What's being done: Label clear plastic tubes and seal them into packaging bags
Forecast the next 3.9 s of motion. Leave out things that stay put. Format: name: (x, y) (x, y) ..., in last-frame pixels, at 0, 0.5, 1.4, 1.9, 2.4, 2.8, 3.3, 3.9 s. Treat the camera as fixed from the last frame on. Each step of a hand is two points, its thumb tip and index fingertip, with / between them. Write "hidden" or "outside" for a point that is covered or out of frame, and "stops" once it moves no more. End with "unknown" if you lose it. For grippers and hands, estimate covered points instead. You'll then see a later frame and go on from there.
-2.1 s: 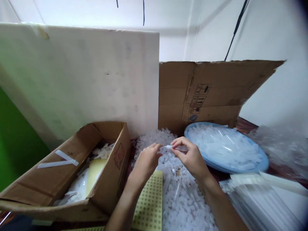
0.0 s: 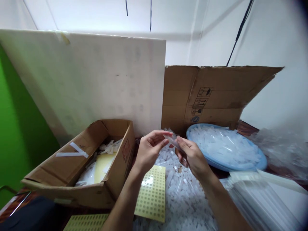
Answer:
clear plastic tube: (173, 142) (172, 147) (208, 140) (248, 133) (294, 123) (221, 127) hidden hidden
packaging bag with white and teal card: hidden hidden hidden outside (232, 177) (198, 162) (166, 150) (174, 165)
packaging bag with white and teal card: hidden hidden hidden hidden hidden (183, 166) (193, 208) (193, 208)
left hand: (171, 139)/(170, 134) (168, 138)/(167, 133) (144, 129)/(149, 128) outside/(278, 191) (219, 154)/(206, 153) (188, 152)/(177, 147) (161, 141)/(156, 137) (173, 156)/(165, 151)
right hand: (177, 137)/(173, 147) (173, 138)/(170, 151) (158, 151)/(158, 152) (240, 134)/(234, 125) (284, 124)/(284, 113) (233, 123)/(237, 118) (191, 138)/(188, 131) (204, 129)/(203, 129)

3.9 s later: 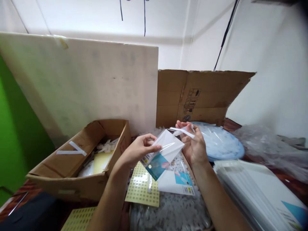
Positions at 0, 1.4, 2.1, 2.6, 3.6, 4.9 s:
clear plastic tube: hidden hidden (178, 142) (179, 139) (171, 140) (172, 141)
packaging bag with white and teal card: (165, 153) (167, 173) (174, 193) (179, 201) stops
yellow sticker sheet: (143, 186) (143, 186) (143, 186) (146, 184) (154, 140) (158, 145)
white adhesive backing strip: (185, 133) (190, 163) (199, 184) (201, 194) hidden hidden
left hand: (164, 147)/(158, 144) (171, 162)/(168, 161) (177, 209)/(177, 186) (159, 166)/(159, 159) (159, 140)/(159, 139) (161, 139)/(163, 140)
right hand: (189, 125)/(189, 125) (169, 156)/(174, 158) (177, 143)/(176, 143) (179, 141)/(177, 142) (162, 141)/(165, 147) (163, 141)/(160, 142)

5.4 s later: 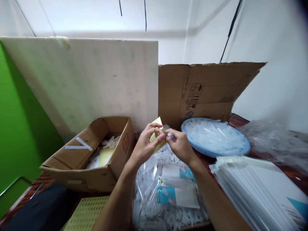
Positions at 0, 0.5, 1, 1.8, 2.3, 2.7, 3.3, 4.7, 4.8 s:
clear plastic tube: (171, 136) (169, 138) (169, 139) (193, 132) (204, 121) hidden hidden hidden hidden
packaging bag with white and teal card: (178, 194) (178, 194) (178, 194) (179, 192) (176, 149) (166, 149) (156, 150) (165, 154) (165, 154)
yellow sticker sheet: (158, 135) (159, 137) (157, 142) (149, 159) stops
white adhesive backing strip: hidden hidden hidden hidden (185, 124) (184, 120) (177, 119) (163, 132) (163, 132)
left hand: (164, 135)/(164, 139) (167, 136)/(166, 141) (166, 136)/(159, 125) (181, 194)/(179, 176) (172, 151)/(172, 144) (166, 142)/(170, 139) (163, 142)/(166, 142) (163, 137)/(166, 135) (163, 137)/(165, 136)
right hand: (163, 136)/(160, 135) (164, 137)/(158, 137) (163, 138)/(157, 137) (192, 128)/(182, 121) (207, 116)/(203, 111) (189, 127)/(176, 135) (187, 129)/(169, 142) (164, 137)/(160, 141) (164, 137)/(160, 142)

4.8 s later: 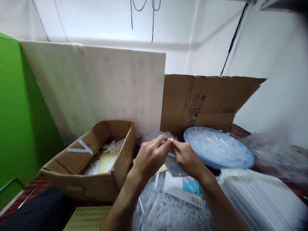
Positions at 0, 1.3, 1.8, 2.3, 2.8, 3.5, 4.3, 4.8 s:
packaging bag with white and teal card: (175, 163) (191, 166) (177, 167) (161, 145) (166, 149) (181, 127) (172, 120) (175, 119)
white adhesive backing strip: (169, 140) (120, 147) hidden hidden hidden hidden hidden hidden
left hand: (169, 145)/(171, 144) (115, 138)/(111, 140) unknown
right hand: (170, 145)/(165, 150) (175, 139)/(169, 145) (173, 140)/(167, 145) (186, 134)/(180, 129) (177, 135)/(176, 135) (183, 137)/(184, 137) (185, 137)/(187, 138) (184, 137)/(187, 138)

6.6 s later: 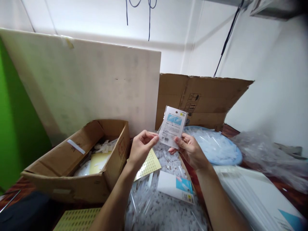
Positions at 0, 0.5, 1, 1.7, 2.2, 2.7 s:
packaging bag with white and teal card: (172, 127) (171, 127) (168, 130) (166, 129) (165, 128) (177, 132)
left hand: (160, 138)/(155, 141) (158, 136)/(153, 138) (161, 140)/(157, 144) (158, 136)/(155, 142) (164, 141)/(154, 140) (164, 137)/(163, 149)
right hand: (176, 137)/(170, 136) (175, 138)/(168, 138) (172, 142)/(165, 139) (167, 142)/(163, 140) (166, 143)/(162, 139) (182, 132)/(177, 128)

